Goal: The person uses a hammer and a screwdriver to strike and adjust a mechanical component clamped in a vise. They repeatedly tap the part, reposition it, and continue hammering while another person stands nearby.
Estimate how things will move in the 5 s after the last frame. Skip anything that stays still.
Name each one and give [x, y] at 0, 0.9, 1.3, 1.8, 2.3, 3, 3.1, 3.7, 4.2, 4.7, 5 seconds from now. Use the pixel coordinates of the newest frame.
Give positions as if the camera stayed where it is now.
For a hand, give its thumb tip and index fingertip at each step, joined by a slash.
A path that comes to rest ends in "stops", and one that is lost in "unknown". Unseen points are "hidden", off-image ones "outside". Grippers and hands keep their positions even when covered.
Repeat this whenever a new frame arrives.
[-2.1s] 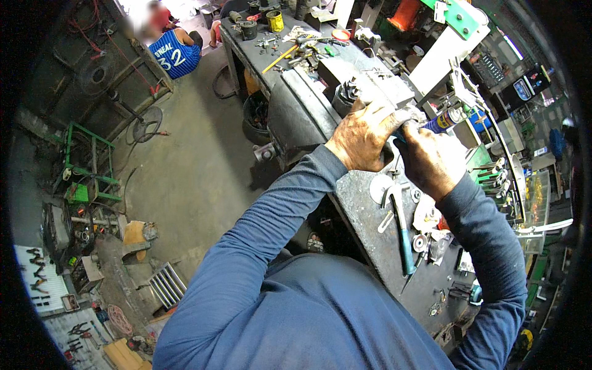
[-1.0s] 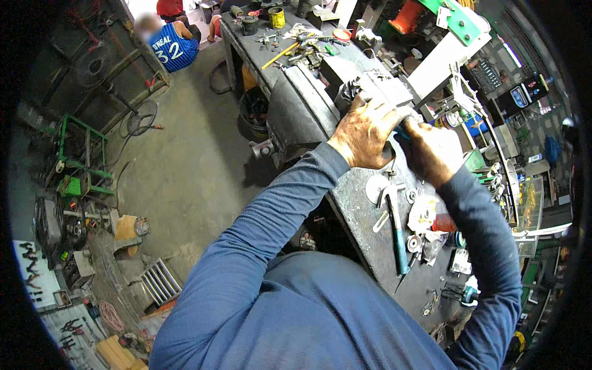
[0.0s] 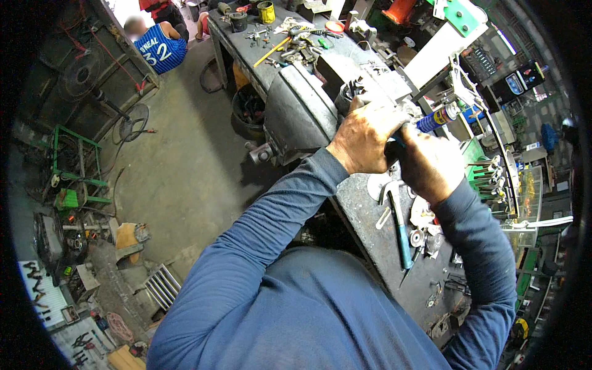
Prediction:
blue-handled flathead screwdriver: [392, 140] [418, 145] [401, 134] [401, 134] [417, 125] [383, 201] [371, 206] [374, 179] [405, 155] [386, 167] [380, 182]
left hand: [395, 149]/[408, 119] [405, 154]/[428, 120] [401, 134]/[408, 110] [401, 139]/[412, 110] [403, 135]/[415, 101] [310, 146]/[309, 121] [321, 135]/[318, 111] [326, 128]/[328, 98] [326, 116]/[322, 98] [333, 121]/[327, 89] [327, 105]/[331, 85]
right hand: [399, 151]/[406, 138] [418, 151]/[424, 143] [411, 141]/[412, 130] [414, 143]/[413, 129] [415, 129]/[418, 116] [382, 211]/[387, 208] [374, 215]/[378, 212] [371, 186]/[376, 182] [399, 162]/[400, 161] [383, 177]/[387, 171] [377, 195]/[383, 186]

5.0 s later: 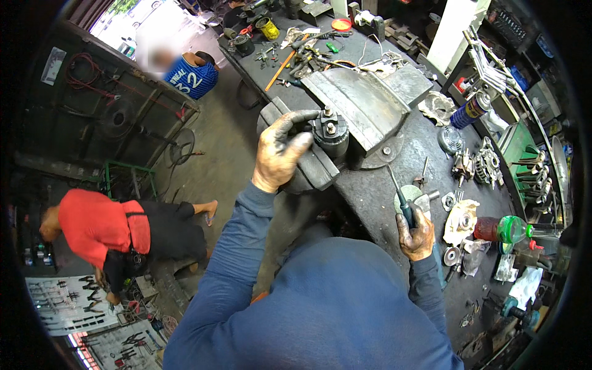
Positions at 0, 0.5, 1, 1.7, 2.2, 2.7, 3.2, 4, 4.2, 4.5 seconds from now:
blue-handled flathead screwdriver: [402, 201] [391, 212] [366, 230] [300, 225] [370, 228] [355, 218] [316, 201] [324, 211] [323, 209] [318, 204]
claw hammer with teal grip: [428, 217] [428, 217] [428, 217] [436, 244] [434, 218] [433, 252] [331, 302] [329, 299] [329, 289] [244, 322]
left hand: [311, 141]/[314, 114] [299, 144]/[292, 113] [364, 256]/[399, 224] [306, 246]/[323, 239] [371, 263]/[394, 268] [353, 252]/[358, 248] [302, 231]/[312, 226] [314, 234]/[322, 232] [313, 232]/[323, 230] [319, 236]/[317, 223]
right hand: [399, 216]/[407, 205] [391, 234]/[400, 223] [377, 252]/[391, 231] [414, 236]/[433, 226] [426, 226]/[440, 218] [420, 245]/[423, 242] [323, 289]/[338, 286] [329, 290]/[342, 286] [332, 280]/[348, 277] [245, 321]/[270, 318]

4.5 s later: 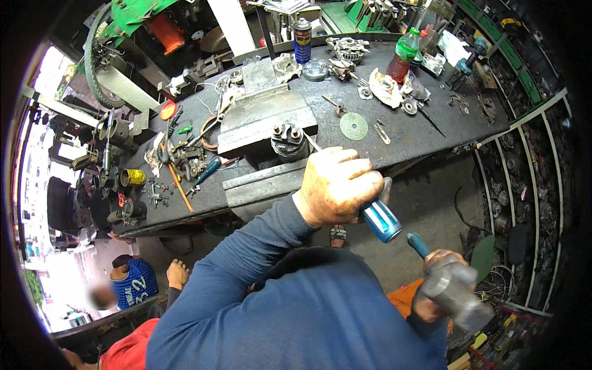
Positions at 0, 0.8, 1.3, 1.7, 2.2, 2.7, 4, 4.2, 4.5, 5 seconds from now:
blue-handled flathead screwdriver: [350, 184] [330, 194] [334, 191] [287, 196] [326, 194] [308, 198] [326, 201] [286, 200] [332, 204] [336, 184]
claw hammer with teal grip: [442, 280] [454, 233] [433, 209] [435, 212] [430, 207] [432, 218] [406, 218] [410, 231] [424, 216] [433, 187]
left hand: [377, 194]/[368, 189] [358, 209]/[346, 204] [360, 209]/[352, 199] [324, 215]/[309, 214] [347, 209]/[344, 201] [328, 221]/[326, 213] [343, 228]/[344, 216] [298, 232]/[306, 221] [354, 226]/[351, 218] [364, 196]/[353, 192]
right hand: [438, 284]/[437, 262] [449, 243]/[443, 221] [430, 207]/[421, 201] [428, 213]/[422, 207] [426, 203]/[417, 195] [425, 215]/[416, 200] [402, 213]/[397, 204] [405, 222]/[400, 207] [417, 212]/[412, 207] [425, 187]/[416, 181]

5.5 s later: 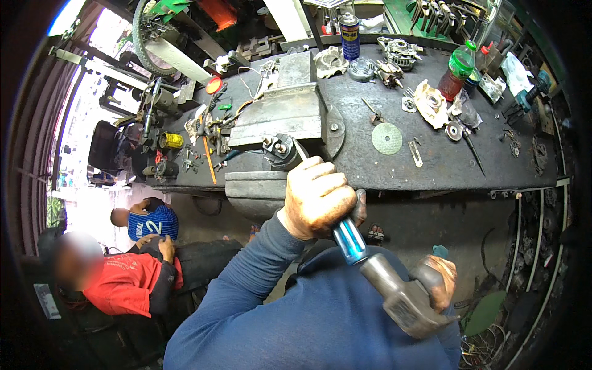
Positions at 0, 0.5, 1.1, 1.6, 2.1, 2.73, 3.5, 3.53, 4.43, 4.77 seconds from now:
blue-handled flathead screwdriver: [327, 199] [304, 207] [306, 212] [338, 189] [341, 183] [317, 221] [350, 182] [347, 180] [325, 190] [338, 198]
claw hammer with teal grip: [421, 291] [455, 270] [470, 254] [465, 235] [462, 262] [467, 232] [473, 197] [472, 194] [482, 199] [481, 184]
left hand: [355, 193]/[337, 204] [333, 213]/[314, 219] [336, 210]/[320, 221] [366, 179]/[351, 190] [368, 169]/[354, 178] [346, 234]/[326, 236] [380, 176]/[365, 178] [378, 172]/[363, 175] [353, 176]/[339, 187] [366, 193]/[352, 202]
right hand: [404, 290]/[408, 275] [427, 270]/[439, 253] [466, 262]/[462, 246] [457, 246]/[454, 227] [447, 283]/[445, 249] [462, 246]/[457, 222] [465, 212]/[459, 191] [466, 208]/[458, 189] [465, 204]/[469, 181] [462, 196]/[467, 180]

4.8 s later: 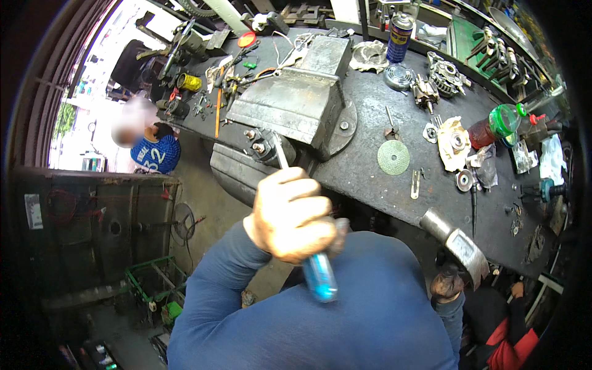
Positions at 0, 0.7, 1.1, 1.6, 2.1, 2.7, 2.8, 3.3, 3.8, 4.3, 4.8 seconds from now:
blue-handled flathead screwdriver: [301, 215] [328, 183] [324, 181] [292, 207] [327, 186] [315, 190] [313, 196] [304, 201] [331, 183] [335, 166] [335, 158]
claw hammer with teal grip: [455, 256] [456, 237] [448, 254] [477, 230] [471, 197] [463, 197] [463, 200] [453, 212] [461, 200] [456, 154] [473, 187]
left hand: [331, 219]/[310, 226] [358, 180]/[344, 179] [354, 162]/[335, 171] [325, 223]/[302, 218] [356, 197]/[346, 187] [344, 195]/[330, 194] [343, 203]/[330, 201] [334, 200]/[312, 208] [363, 180]/[348, 176] [367, 160]/[353, 157] [366, 145]/[352, 144]
right hand: [431, 257]/[445, 244] [441, 248]/[442, 231] [435, 244]/[438, 245] [476, 254]/[478, 215] [468, 211]/[467, 186] [455, 211]/[457, 181] [456, 215]/[457, 184] [443, 224]/[442, 201] [456, 211]/[453, 192] [455, 170]/[446, 146] [475, 190]/[460, 180]

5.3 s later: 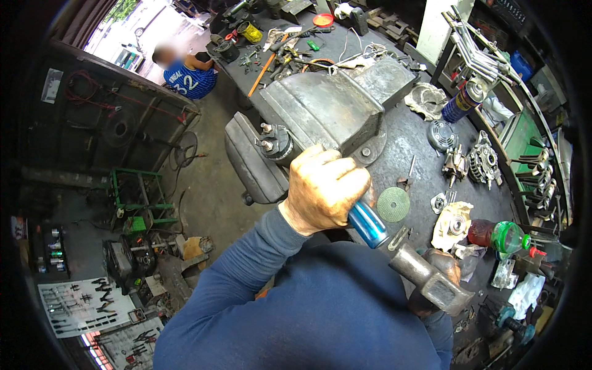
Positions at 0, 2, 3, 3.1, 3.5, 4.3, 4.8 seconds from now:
blue-handled flathead screwdriver: [336, 190] [337, 187] [254, 205] [280, 216] [322, 243] [362, 200] [393, 172]
claw hammer with teal grip: [435, 282] [457, 294] [461, 235] [452, 235] [419, 239] stops
left hand: [367, 197]/[354, 188] [366, 187]/[346, 180] [297, 219]/[276, 218] [313, 225]/[294, 227] [344, 264]/[337, 256] [359, 243]/[370, 233] [107, 233]/[103, 231]
right hand: [406, 279]/[426, 260] [469, 254]/[474, 259] [460, 240]/[456, 219] [446, 238]/[444, 220] [403, 224]/[411, 214] [364, 245]/[366, 228] [412, 194]/[424, 181]

